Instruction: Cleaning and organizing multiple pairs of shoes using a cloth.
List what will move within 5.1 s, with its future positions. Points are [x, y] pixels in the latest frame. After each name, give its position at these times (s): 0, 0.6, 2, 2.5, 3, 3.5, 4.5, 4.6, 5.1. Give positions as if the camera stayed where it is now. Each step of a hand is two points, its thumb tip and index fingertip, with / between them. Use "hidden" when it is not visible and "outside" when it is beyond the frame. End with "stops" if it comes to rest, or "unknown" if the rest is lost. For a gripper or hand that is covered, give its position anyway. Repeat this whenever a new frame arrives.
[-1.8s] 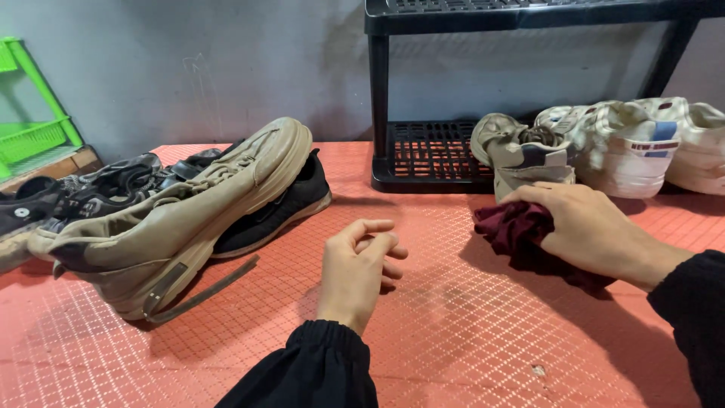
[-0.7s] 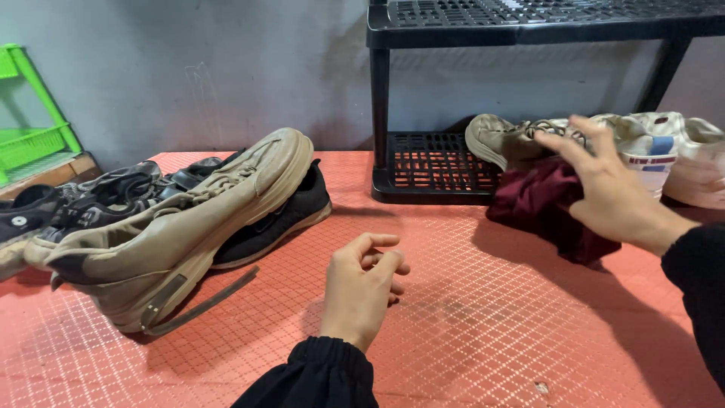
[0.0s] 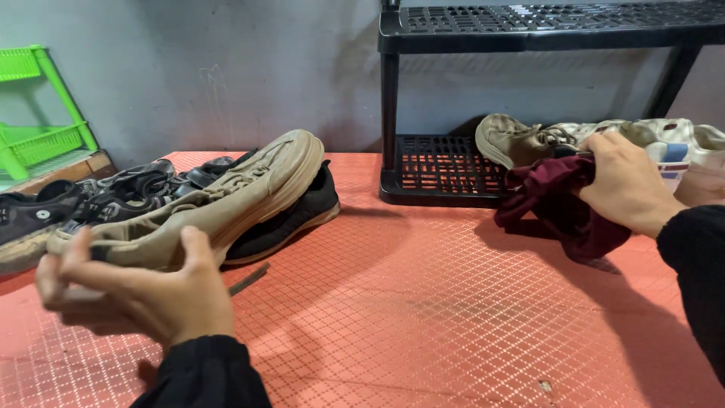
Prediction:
maroon cloth: [557, 202] [551, 220] [461, 242] [568, 263] [535, 234] [531, 234] [515, 210] [516, 220] [599, 270]
beige lace-up sneaker: [204, 213] [221, 219] [482, 296] [439, 273] [420, 268] [420, 266] [478, 288] [479, 288] [459, 261]
left hand: [188, 238]/[98, 228] [154, 226]/[113, 248] [357, 212]/[347, 216] [366, 220]/[342, 209] [310, 316]/[329, 240] [306, 292]/[328, 244] [460, 387]/[434, 209] [471, 396]/[455, 216] [502, 353]/[451, 208]
right hand: [582, 184]/[583, 150] [580, 221]/[592, 159] [479, 252]/[440, 225] [559, 300]/[539, 221] [528, 251]/[533, 216] [517, 254]/[515, 220] [522, 224]/[496, 233] [526, 210]/[490, 221] [593, 243]/[562, 237]

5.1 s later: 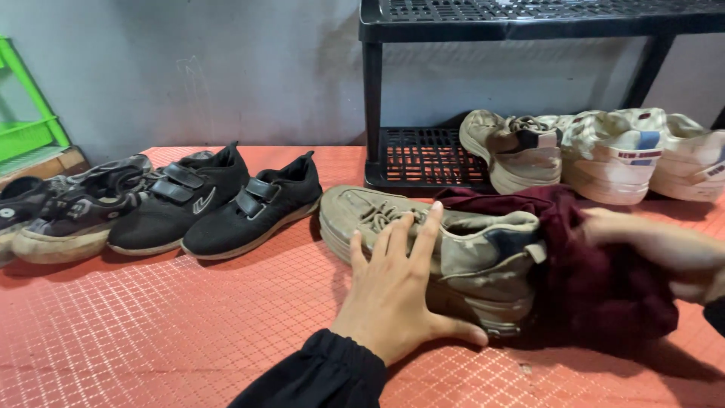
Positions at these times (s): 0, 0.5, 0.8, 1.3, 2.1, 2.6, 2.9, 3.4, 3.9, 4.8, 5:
maroon cloth: [578, 261] [573, 233] [567, 210] [518, 211] [485, 249] [624, 257] [604, 267] stops
beige lace-up sneaker: [442, 255] [440, 252] [444, 248] [423, 241] [419, 241] [427, 239] [426, 240] [427, 241] [425, 241] [419, 238] [421, 236]
left hand: [484, 347]/[432, 202] [416, 269]/[374, 196] [356, 227]/[326, 204] [324, 228]/[319, 230] [324, 226]/[325, 225] [320, 227]/[324, 220] [320, 228]/[324, 223] [321, 230]/[324, 225] [325, 229]/[321, 226] [320, 224]/[316, 228] [319, 223]/[315, 228]
right hand: [572, 234]/[543, 228] [503, 273]/[497, 224] [540, 239]/[524, 212] [512, 229]/[538, 185] [521, 259]/[491, 224] [611, 250]/[610, 221] [558, 215]/[553, 207] [532, 226]/[526, 213] [537, 215]/[523, 214] [509, 220]/[479, 166] [515, 219]/[495, 172]

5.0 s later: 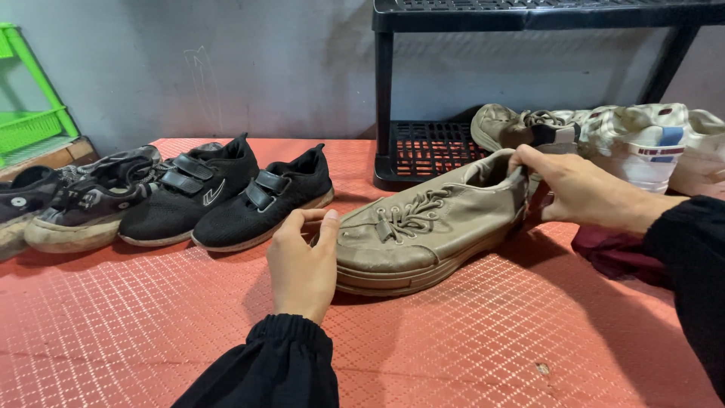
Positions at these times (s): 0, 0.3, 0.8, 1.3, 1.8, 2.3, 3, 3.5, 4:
beige lace-up sneaker: [433, 229] [445, 225] [490, 194] [477, 177] [456, 172] [462, 158] [461, 152] stops
left hand: [331, 213]/[327, 219] [322, 202]/[323, 215] [327, 203]/[331, 225] [343, 214]/[341, 231] [346, 215]/[344, 232] [347, 216]/[347, 238] [348, 222]/[346, 232] [235, 223]/[212, 210] [223, 231]/[190, 225]
right hand: [528, 214]/[509, 165] [564, 230]/[554, 183] [564, 250]/[596, 198] [496, 232]/[546, 173] [466, 234]/[462, 184] [466, 206]/[475, 161] [486, 209]/[487, 162] [544, 223]/[545, 221] [546, 225]/[545, 227]

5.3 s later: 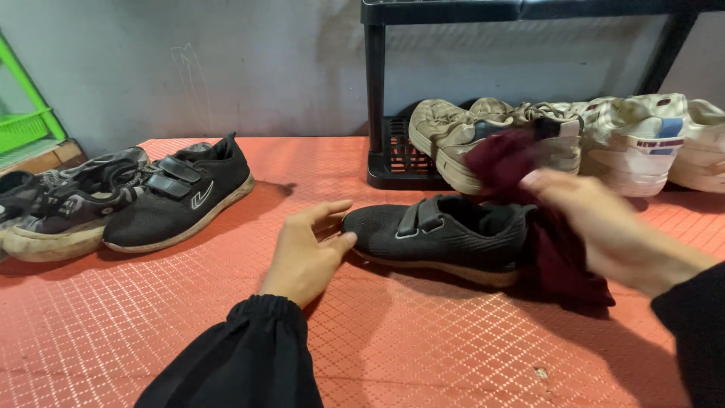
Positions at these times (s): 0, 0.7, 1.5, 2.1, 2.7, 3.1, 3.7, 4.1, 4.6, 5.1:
maroon cloth: [538, 215] [486, 259] [450, 224] [491, 248] [448, 253] [518, 241] [449, 270] [453, 246] [440, 238] [431, 237]
black velcro shoe: [439, 238] [427, 277] [431, 281] [416, 272] [396, 250] [417, 255] [381, 240] [395, 236] [389, 236] [375, 230]
left hand: [341, 234]/[343, 204] [384, 215]/[377, 204] [402, 244]/[389, 212] [381, 228]/[385, 222] [355, 201]/[348, 215] [322, 206]/[319, 213] [335, 218]/[333, 226] [352, 219]/[349, 229] [353, 223]/[360, 225] [336, 216]/[330, 208]
right hand: [537, 178]/[512, 178] [458, 288]/[446, 233] [424, 208]/[411, 204] [476, 205]/[485, 197] [401, 284]/[397, 209] [494, 268]/[472, 231] [423, 238]/[444, 208] [413, 249]/[413, 206] [401, 275]/[426, 223] [437, 286]/[418, 227]

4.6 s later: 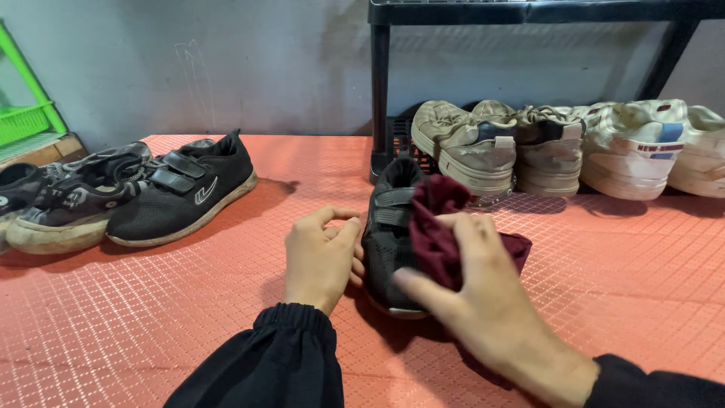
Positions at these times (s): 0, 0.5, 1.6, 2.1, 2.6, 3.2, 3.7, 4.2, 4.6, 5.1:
maroon cloth: [447, 238] [437, 238] [478, 249] [424, 291] [525, 268] [534, 273] stops
black velcro shoe: [393, 236] [380, 230] [390, 238] [389, 223] [403, 238] [474, 210] [562, 141] [607, 106] [630, 88] [614, 83]
left hand: [357, 222]/[363, 224] [340, 215]/[335, 206] [353, 207]/[340, 218] [351, 207]/[346, 215] [358, 208]/[363, 210] [353, 207]/[360, 212] [355, 209]/[361, 215] [357, 215]/[362, 221] [358, 220]/[364, 227] [272, 210]/[268, 207]
right hand: [405, 275]/[431, 224] [440, 286]/[422, 227] [458, 239]/[459, 218] [400, 306]/[400, 276] [485, 242]/[507, 214] [505, 234]/[507, 188] unknown

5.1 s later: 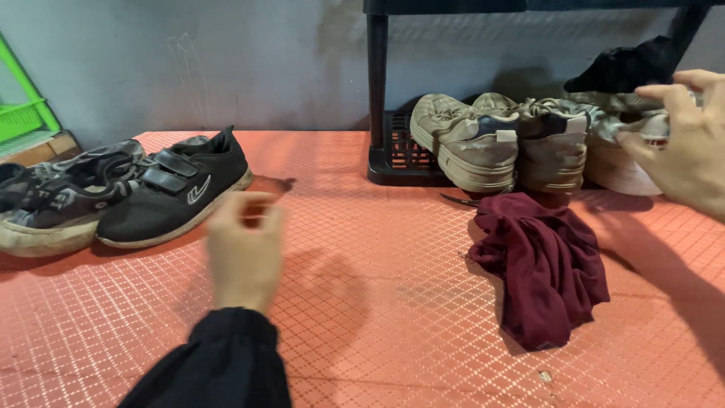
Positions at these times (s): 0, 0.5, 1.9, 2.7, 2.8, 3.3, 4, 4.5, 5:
maroon cloth: [539, 266] [525, 269] [480, 206] [512, 213] [487, 208] [458, 205] [551, 225] [471, 229] [540, 217]
black velcro shoe: [176, 190] [174, 190] [411, 253] [440, 258] [433, 263] [431, 271] [443, 241] [411, 242] [410, 233]
left hand: [273, 208]/[269, 205] [135, 229]/[108, 217] [370, 250]/[359, 228] [406, 264]/[399, 235] [397, 252]/[391, 249] [398, 263]/[371, 161] [418, 260]/[380, 216] [410, 228]/[353, 194] [397, 257]/[340, 164]
right hand: [627, 138]/[653, 102] [544, 235]/[545, 228] [489, 177]/[480, 158] [519, 221]/[507, 198] [494, 223]/[480, 201] [453, 260]/[439, 202] [589, 187]/[558, 183] [470, 297]/[469, 248] [530, 207]/[526, 187]

